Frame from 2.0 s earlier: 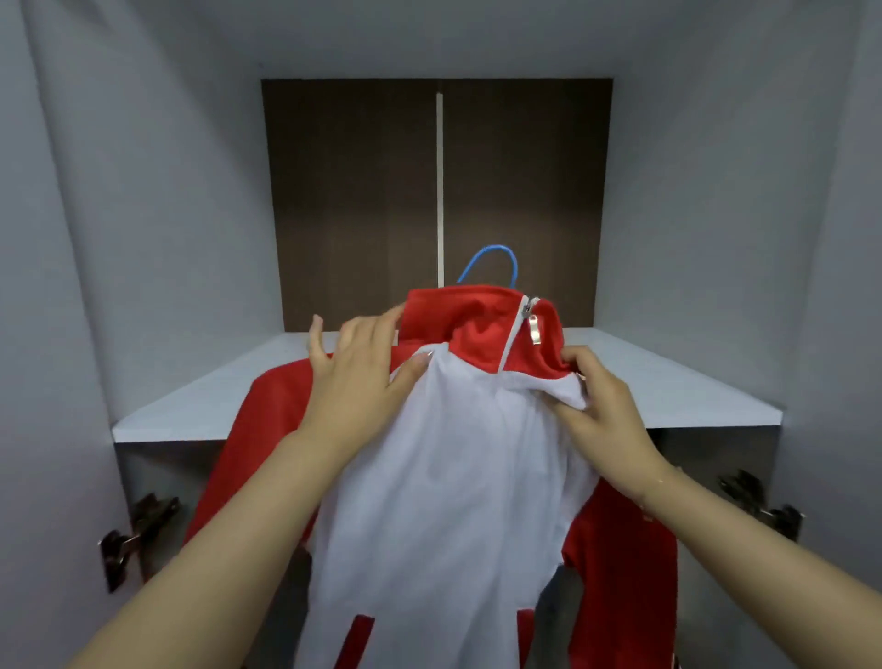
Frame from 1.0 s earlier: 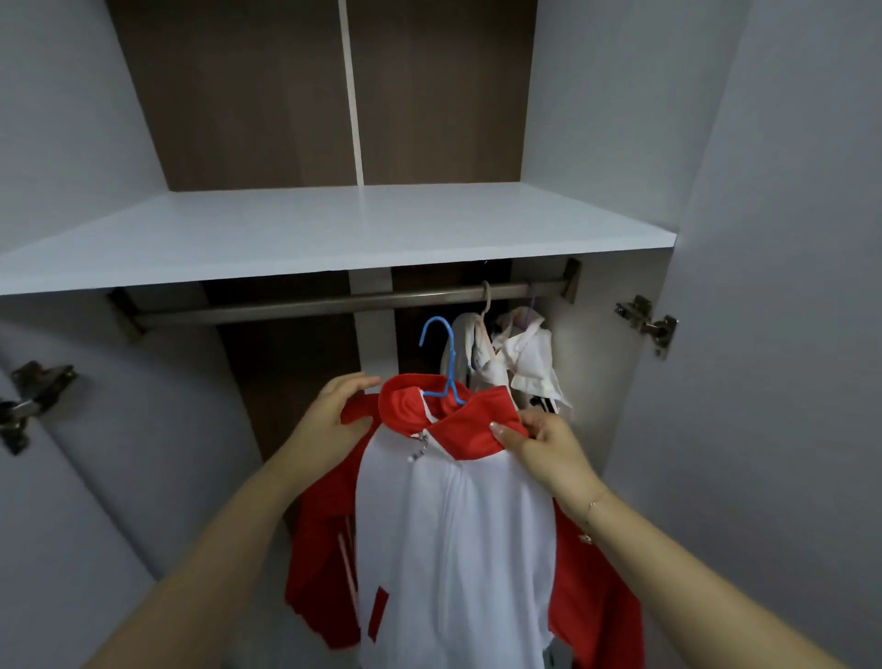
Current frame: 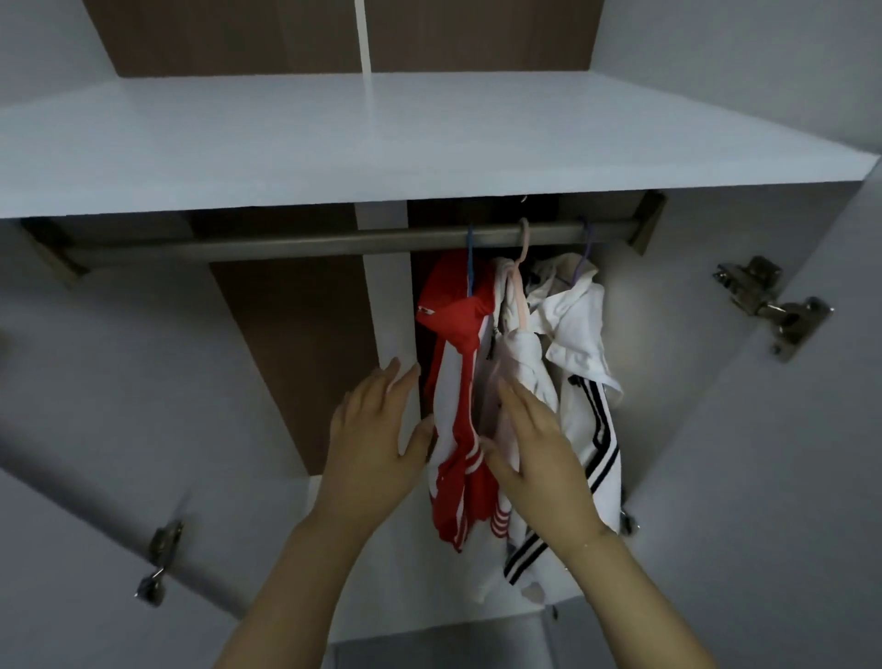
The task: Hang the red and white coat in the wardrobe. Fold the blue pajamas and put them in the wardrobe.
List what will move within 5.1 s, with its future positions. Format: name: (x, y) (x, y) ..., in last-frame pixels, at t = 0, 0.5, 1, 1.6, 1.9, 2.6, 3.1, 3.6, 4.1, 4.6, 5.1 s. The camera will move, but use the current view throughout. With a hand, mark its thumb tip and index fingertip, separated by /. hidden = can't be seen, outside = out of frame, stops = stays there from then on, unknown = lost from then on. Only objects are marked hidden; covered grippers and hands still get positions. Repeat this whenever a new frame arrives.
left hand: (429, 414)/(414, 362) outside unknown
right hand: (485, 442)/(500, 380) outside unknown

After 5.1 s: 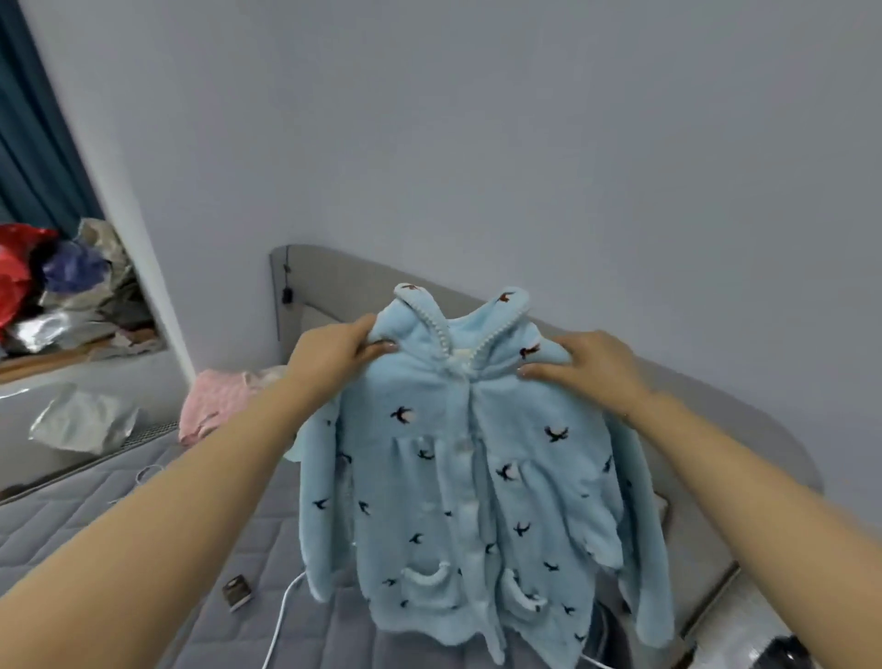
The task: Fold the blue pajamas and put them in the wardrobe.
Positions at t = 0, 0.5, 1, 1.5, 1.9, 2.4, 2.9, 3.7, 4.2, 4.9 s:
light blue fleece pajama top: (469, 476) (412, 469) (368, 643) outside outside outside outside outside outside outside
left hand: (396, 342)/(374, 338) (306, 464)/(320, 455) outside outside outside outside outside outside outside outside
right hand: (515, 369)/(543, 373) (478, 495)/(494, 475) outside outside outside outside (434, 641)/(426, 656) outside outside/(533, 664) outside

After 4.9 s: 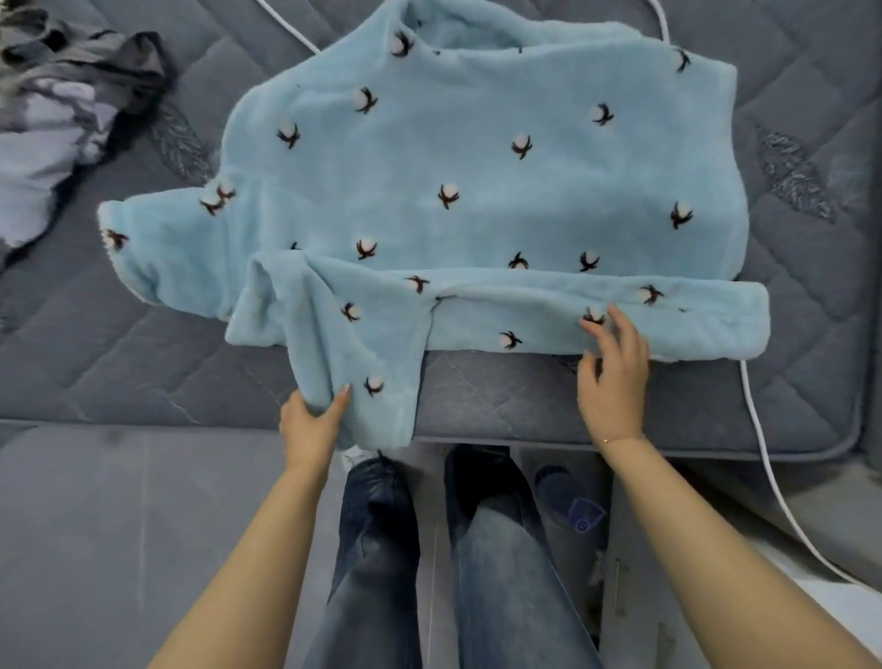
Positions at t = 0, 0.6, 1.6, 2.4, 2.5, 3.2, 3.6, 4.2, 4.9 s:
light blue fleece pajama top: (469, 207) (470, 193) (480, 197) (484, 203) (484, 201) (483, 200) (486, 200) (482, 200) (463, 210)
left hand: (347, 386)/(326, 385) (345, 230)/(366, 236) (467, 300)/(468, 297) (430, 257)/(432, 265) (428, 243)/(435, 247) (389, 306)/(388, 295) (487, 329)/(478, 305) (455, 291)/(470, 239) (491, 115)/(496, 81)
right hand: (595, 356)/(584, 326) (644, 256)/(635, 236) (687, 264)/(705, 264) (574, 334)/(581, 265) (577, 329)/(582, 258) (700, 302)/(656, 253) (676, 325)/(640, 275) (574, 322)/(565, 275) (670, 161)/(666, 135)

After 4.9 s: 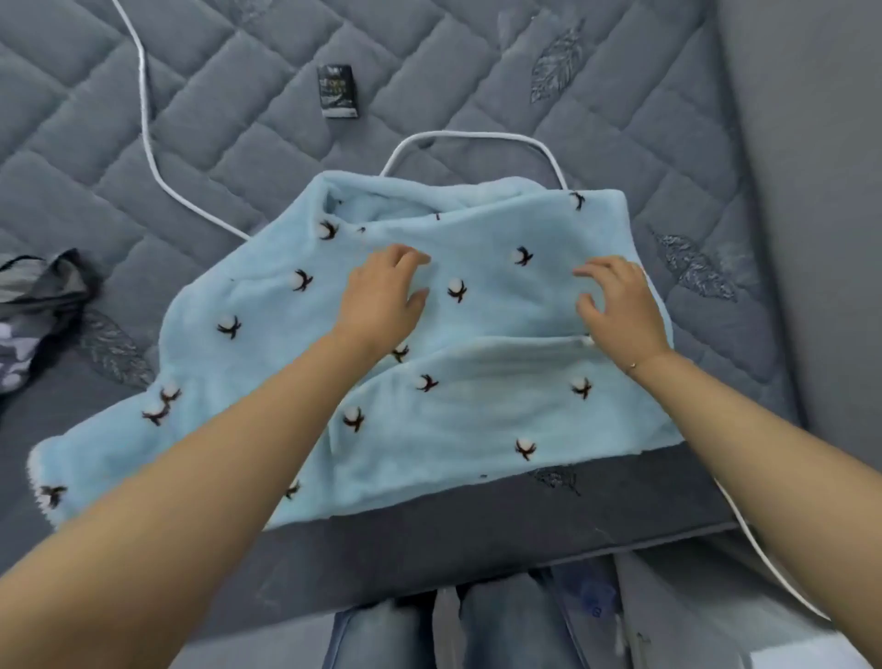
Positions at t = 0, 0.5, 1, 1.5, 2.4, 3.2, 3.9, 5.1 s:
light blue fleece pajama top: (413, 352) (431, 349) (451, 328) (430, 368) (363, 377) (356, 383) (400, 395) (420, 397)
left hand: (424, 287)/(422, 254) (445, 312)/(452, 297) (406, 218)/(403, 215) (432, 424)/(445, 382) (213, 328)/(199, 356) (287, 372)/(269, 390) (261, 365)/(252, 363) (490, 384)/(481, 337)
right hand: (590, 298)/(580, 274) (610, 274)/(595, 265) (655, 209)/(635, 198) (675, 358)/(641, 322) (374, 298)/(371, 293) (490, 197)/(459, 206) (534, 367)/(581, 342) (614, 354)/(621, 345)

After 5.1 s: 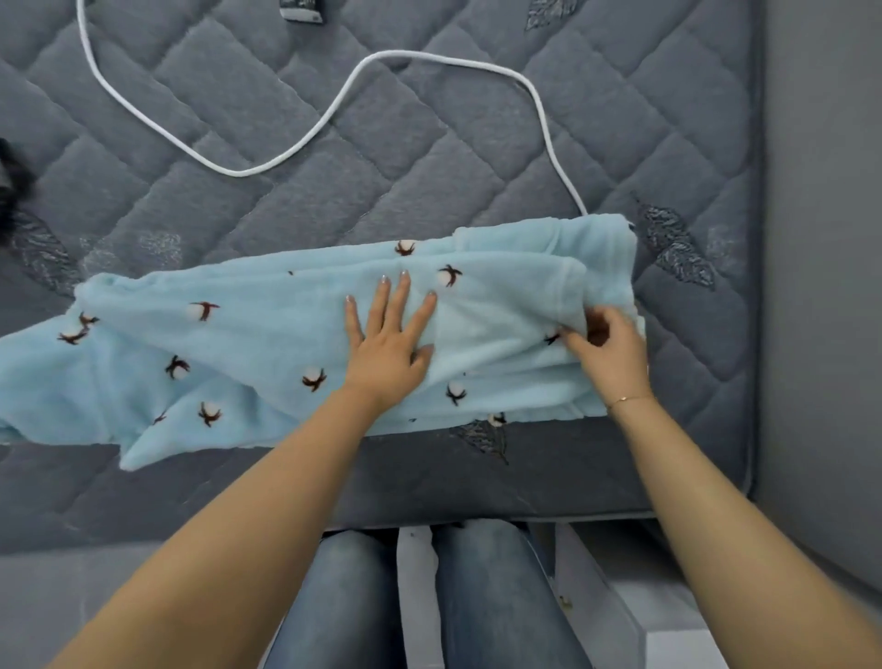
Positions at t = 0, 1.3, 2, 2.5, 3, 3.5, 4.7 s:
light blue fleece pajama top: (351, 345) (455, 352) (165, 362) (142, 369) (170, 379) stops
left hand: (428, 342)/(427, 292) (521, 210)/(533, 198) outside (97, 298)/(107, 270) (32, 396)/(71, 389) (201, 390)/(174, 317) (2, 492)/outside
right hand: (561, 329)/(573, 320) (550, 384)/(597, 364) (103, 476)/(97, 439) (200, 365)/(222, 290) (189, 400)/(154, 352) (278, 331)/(257, 319) (143, 529)/(94, 459)

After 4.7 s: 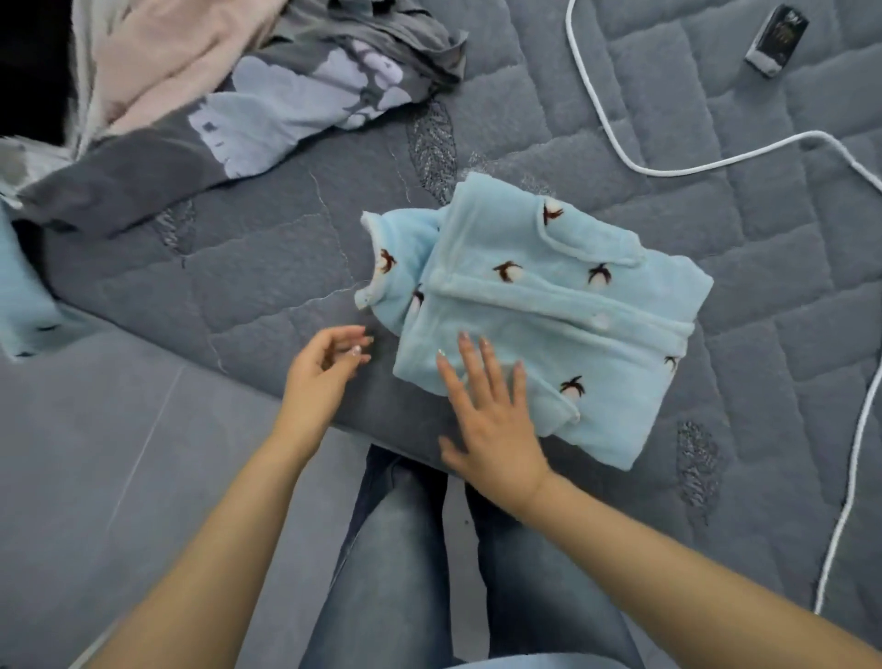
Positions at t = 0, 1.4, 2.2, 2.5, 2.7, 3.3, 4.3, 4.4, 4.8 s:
light blue fleece pajama top: (537, 317) (522, 340) (538, 336) (534, 333) (530, 337) (536, 332) (527, 335) (532, 332) (524, 332)
left hand: (356, 348)/(367, 331) (455, 368)/(426, 343) (486, 237)/(481, 257) (467, 242)/(461, 253) (455, 182)/(453, 187) (499, 183)/(517, 181) (454, 245)/(437, 253) (449, 279)/(424, 275) (419, 421)/(425, 410)
right hand: (447, 439)/(447, 360) (634, 315)/(611, 325) (633, 291)/(630, 303) (636, 289)/(638, 306) (665, 251)/(687, 245) (671, 245)/(656, 243) (601, 315)/(637, 294) (623, 347)/(647, 335) (547, 453)/(556, 438)

